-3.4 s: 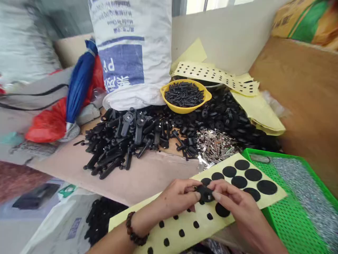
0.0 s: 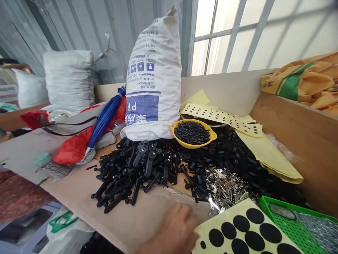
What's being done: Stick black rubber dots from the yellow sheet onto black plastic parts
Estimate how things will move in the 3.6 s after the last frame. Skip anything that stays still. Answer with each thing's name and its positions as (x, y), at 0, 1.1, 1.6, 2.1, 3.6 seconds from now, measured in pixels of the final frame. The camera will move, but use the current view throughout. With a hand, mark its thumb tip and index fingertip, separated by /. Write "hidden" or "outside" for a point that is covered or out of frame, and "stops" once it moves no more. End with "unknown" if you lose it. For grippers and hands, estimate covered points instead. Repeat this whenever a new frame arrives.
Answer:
black plastic crank handle: hidden (182, 158) (213, 226) (221, 234) (220, 243)
black rubber dot: hidden hidden (235, 237) (232, 238) (227, 248)
left hand: (192, 222)/(192, 217) (185, 178)/(188, 166) (214, 248)/(216, 220) (212, 248)/(224, 228) (224, 244)/(227, 240)

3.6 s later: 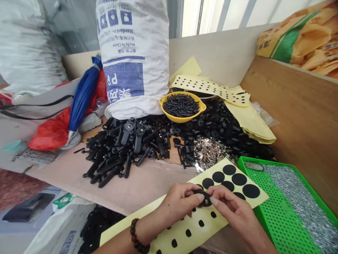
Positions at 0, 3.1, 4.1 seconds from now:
yellow sheet of black dots: (193, 217) (188, 217) (174, 212)
black rubber dot: (224, 206) (224, 206) (212, 207)
left hand: (203, 197)/(205, 194) (110, 209)/(112, 195) (214, 233)/(209, 210)
right hand: (210, 197)/(216, 207) (229, 218)/(221, 213) (218, 208)/(214, 204)

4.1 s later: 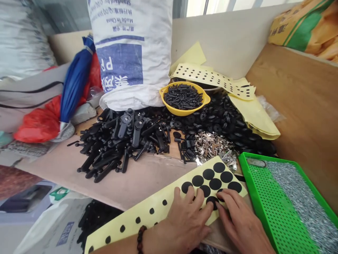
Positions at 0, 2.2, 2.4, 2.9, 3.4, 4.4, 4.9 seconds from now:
yellow sheet of black dots: (174, 210) (174, 219) stops
black plastic crank handle: hidden (192, 183) (197, 188) (200, 191) (198, 191) (199, 191) (197, 194)
black rubber dot: (212, 203) hidden (210, 194) (208, 194) (206, 193) (204, 194) (202, 196)
left hand: (213, 228)/(208, 206) (186, 187)/(191, 171) (191, 198)/(202, 182) (191, 201)/(205, 188) (191, 201)/(204, 199) (198, 197)/(205, 195) (202, 196)/(204, 194)

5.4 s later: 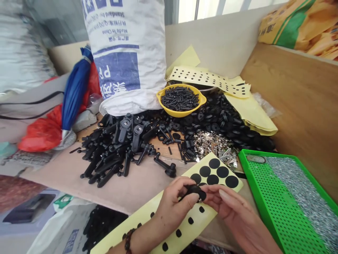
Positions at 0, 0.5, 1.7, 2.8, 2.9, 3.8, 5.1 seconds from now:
black plastic crank handle: (193, 193) (190, 200) (191, 212) (191, 213) (191, 213) (194, 209) (194, 220)
black rubber dot: (198, 194) (193, 199) (187, 208) (185, 206) (186, 207) (192, 207) (193, 218)
left hand: (198, 196)/(198, 189) (197, 203)/(197, 194) (191, 198)/(183, 202) (188, 219)/(187, 199) (189, 218)/(188, 199) (197, 218)/(196, 200) (195, 214)/(192, 213)
right hand: (219, 192)/(208, 191) (197, 197)/(192, 195) (192, 215)/(180, 192) (204, 219)/(190, 209) (204, 219)/(190, 209) (207, 216)/(197, 208) (196, 211)/(186, 207)

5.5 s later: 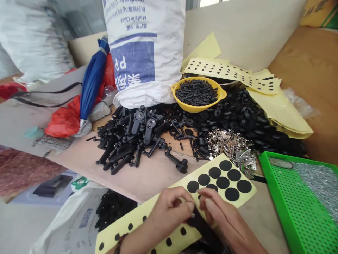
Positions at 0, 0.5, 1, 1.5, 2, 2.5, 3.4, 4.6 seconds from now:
black plastic crank handle: (176, 161) (176, 161) (176, 161) (176, 161) (176, 161) (176, 161) hidden (180, 167)
black rubber dot: (204, 179) (204, 179) (204, 179) (205, 185) (205, 185) (205, 192) (216, 185) (212, 187)
left hand: (192, 204)/(187, 210) (155, 202)/(158, 196) (204, 204)/(200, 194) (204, 205)/(203, 191) (204, 206)/(203, 190) (200, 208)/(197, 197) unknown
right hand: (208, 197)/(198, 199) (210, 182)/(205, 178) (214, 186)/(207, 184) (212, 185)/(206, 183) (215, 186)/(209, 183) (213, 189)/(217, 197) (222, 184)/(227, 195) (220, 186)/(225, 198)

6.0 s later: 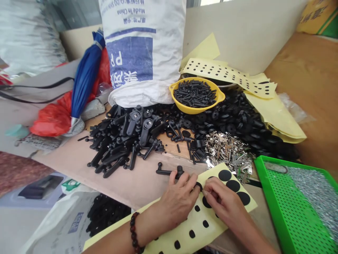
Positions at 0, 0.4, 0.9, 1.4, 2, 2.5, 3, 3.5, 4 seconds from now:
black plastic crank handle: (170, 172) (170, 172) (175, 175) (190, 180) (200, 189) (199, 189) (200, 191) stops
black rubber dot: (199, 187) (200, 187) (199, 188) (214, 193) (209, 192) (210, 196) (210, 197) (208, 199) (207, 199)
left hand: (192, 196)/(195, 190) (195, 197)/(197, 189) (169, 176)/(177, 170) (187, 187)/(191, 172) (194, 200)/(204, 184) (193, 196)/(203, 187) (192, 197)/(205, 196) (193, 196)/(205, 198) (196, 196)/(206, 198)
right hand: (205, 190)/(208, 200) (206, 190)/(206, 198) (207, 193)/(210, 203) (219, 194)/(220, 206) (220, 193)/(221, 205) (221, 196)/(223, 208) (219, 196)/(222, 207) (216, 197)/(219, 209) (214, 198)/(219, 208)

